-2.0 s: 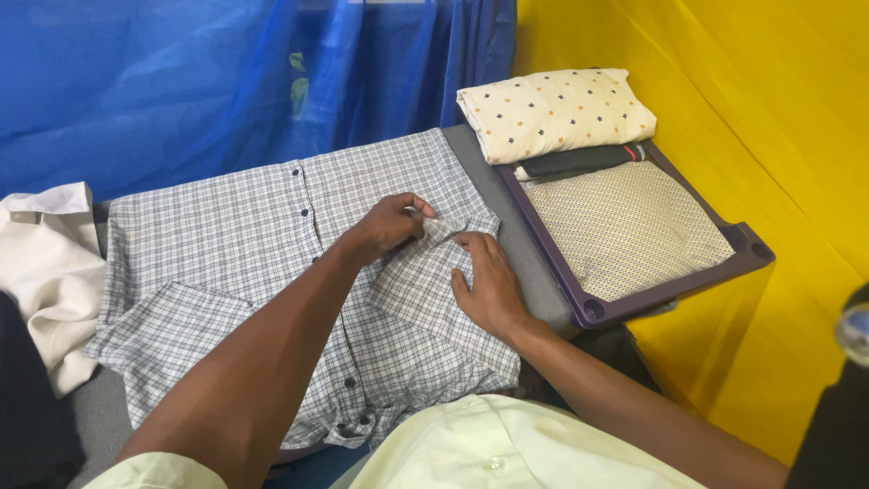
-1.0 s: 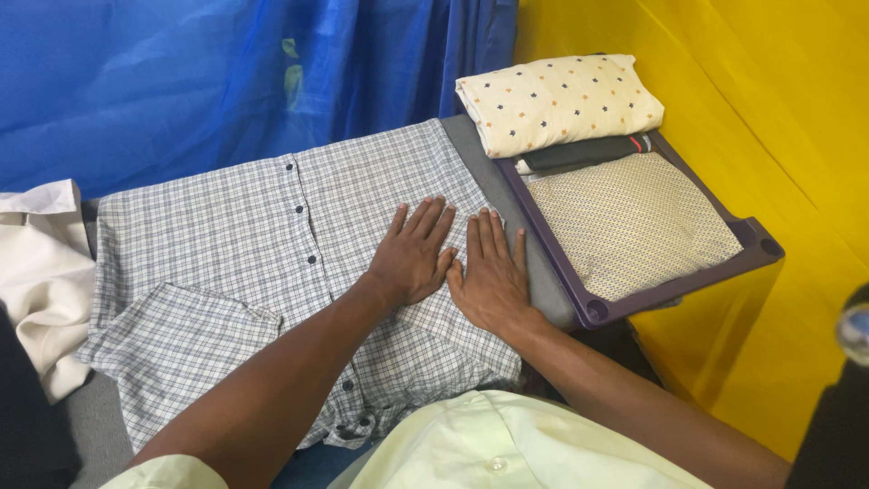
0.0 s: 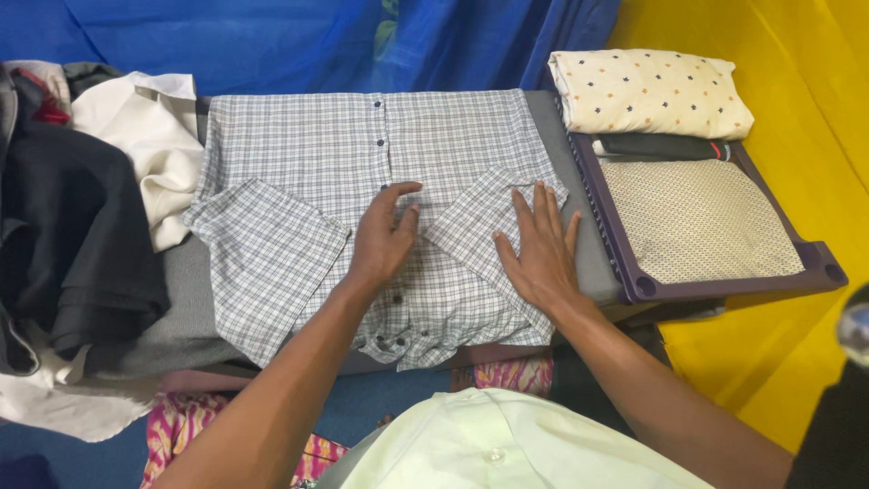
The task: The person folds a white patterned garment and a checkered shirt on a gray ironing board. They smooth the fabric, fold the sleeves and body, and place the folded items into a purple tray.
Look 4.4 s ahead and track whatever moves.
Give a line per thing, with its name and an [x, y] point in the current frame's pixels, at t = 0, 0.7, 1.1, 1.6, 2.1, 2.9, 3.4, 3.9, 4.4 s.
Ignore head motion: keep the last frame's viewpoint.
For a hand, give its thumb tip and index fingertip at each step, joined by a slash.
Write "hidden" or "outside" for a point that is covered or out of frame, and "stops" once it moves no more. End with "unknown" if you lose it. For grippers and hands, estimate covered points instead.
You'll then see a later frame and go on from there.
checkered shirt: [384, 217] [390, 224] [400, 222] [395, 230] [393, 245] [400, 254] [402, 251] [397, 246] [398, 242]
left hand: [415, 209]/[417, 189] [262, 308]/[235, 327] [306, 350]/[314, 343] [339, 375]/[359, 360] [371, 384]/[400, 358] [385, 406]/[398, 384] [371, 407]/[390, 380] [381, 423]/[388, 399] [377, 418]/[385, 392]
right hand: [497, 237]/[521, 194] [533, 277]/[566, 252] [555, 287]/[568, 312] [491, 366]/[485, 365] [475, 368]/[459, 375] [439, 398]/[433, 357] [438, 348]/[437, 352] [461, 362]/[482, 384] [459, 385]/[457, 384]

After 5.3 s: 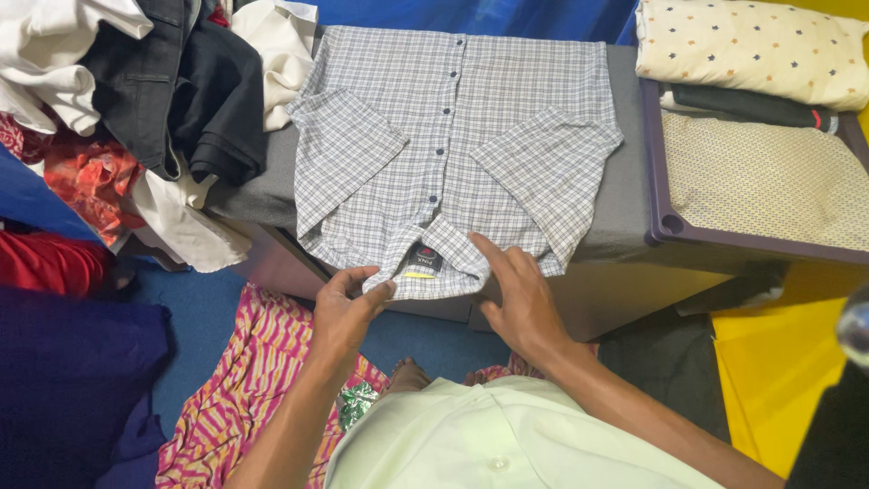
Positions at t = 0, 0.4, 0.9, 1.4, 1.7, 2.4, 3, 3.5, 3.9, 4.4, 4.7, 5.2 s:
checkered shirt: [443, 159] [439, 155] [432, 142] [432, 128] [430, 126] [429, 126] [425, 123] [428, 128] [423, 127] [424, 128] [429, 126] [432, 125]
left hand: [392, 286]/[377, 271] [373, 293]/[378, 260] [390, 196]/[384, 192] [393, 207]/[385, 155] [355, 210]/[364, 186] [312, 204]/[310, 201] [303, 200]/[301, 190] [301, 201]/[300, 192] [291, 195]/[286, 182] [405, 156]/[381, 146] [394, 163]/[385, 157] [394, 160]/[387, 168]
right hand: [491, 305]/[474, 236] [497, 289]/[469, 258] [483, 226]/[496, 202] [484, 183]/[506, 169] [484, 185]/[501, 173] [487, 184]/[498, 176] [545, 241]/[557, 225] [582, 214]/[596, 236] [586, 208]/[607, 216] [480, 175]/[506, 161] [481, 171]/[490, 162] [493, 160]/[484, 148]

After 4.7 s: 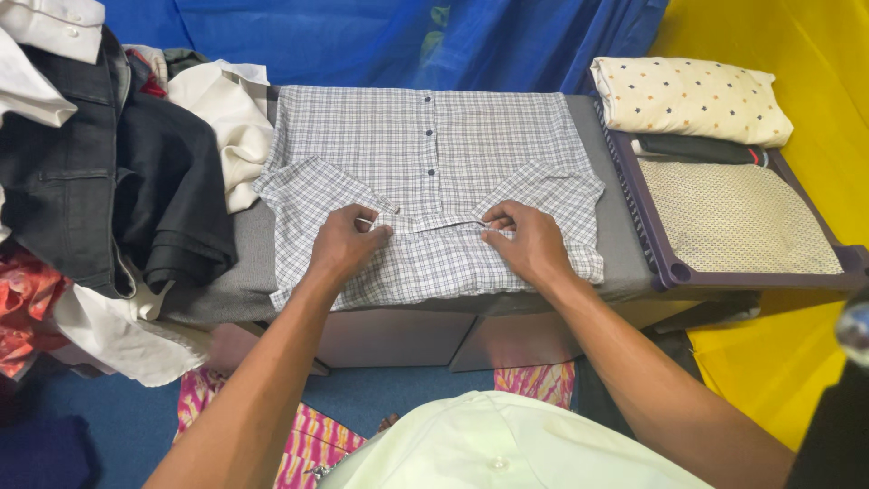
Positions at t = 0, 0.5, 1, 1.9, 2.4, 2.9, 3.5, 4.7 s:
left hand: [387, 232]/[371, 224] [384, 228]/[375, 235] [380, 230]/[371, 233] [521, 265]/[507, 218] [523, 269]/[508, 217] [518, 250]/[508, 216] [461, 273]/[438, 213] [390, 228]/[379, 223]
right hand: [484, 235]/[488, 223] [487, 218]/[473, 205] [477, 202]/[477, 185] [534, 215]/[559, 190] [507, 200]/[533, 165] [504, 195]/[530, 162] [472, 261]/[483, 215] [473, 236]/[492, 227]

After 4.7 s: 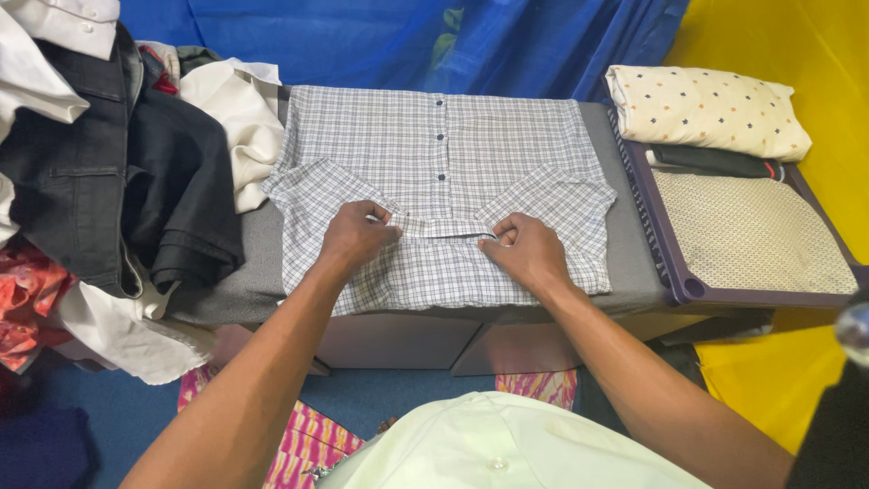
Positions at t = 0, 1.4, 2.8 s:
left hand: [397, 235]/[386, 229] [322, 304]/[315, 268] [300, 304]/[279, 273]
right hand: [481, 246]/[500, 237] [571, 268]/[572, 246] [532, 263]/[543, 221]

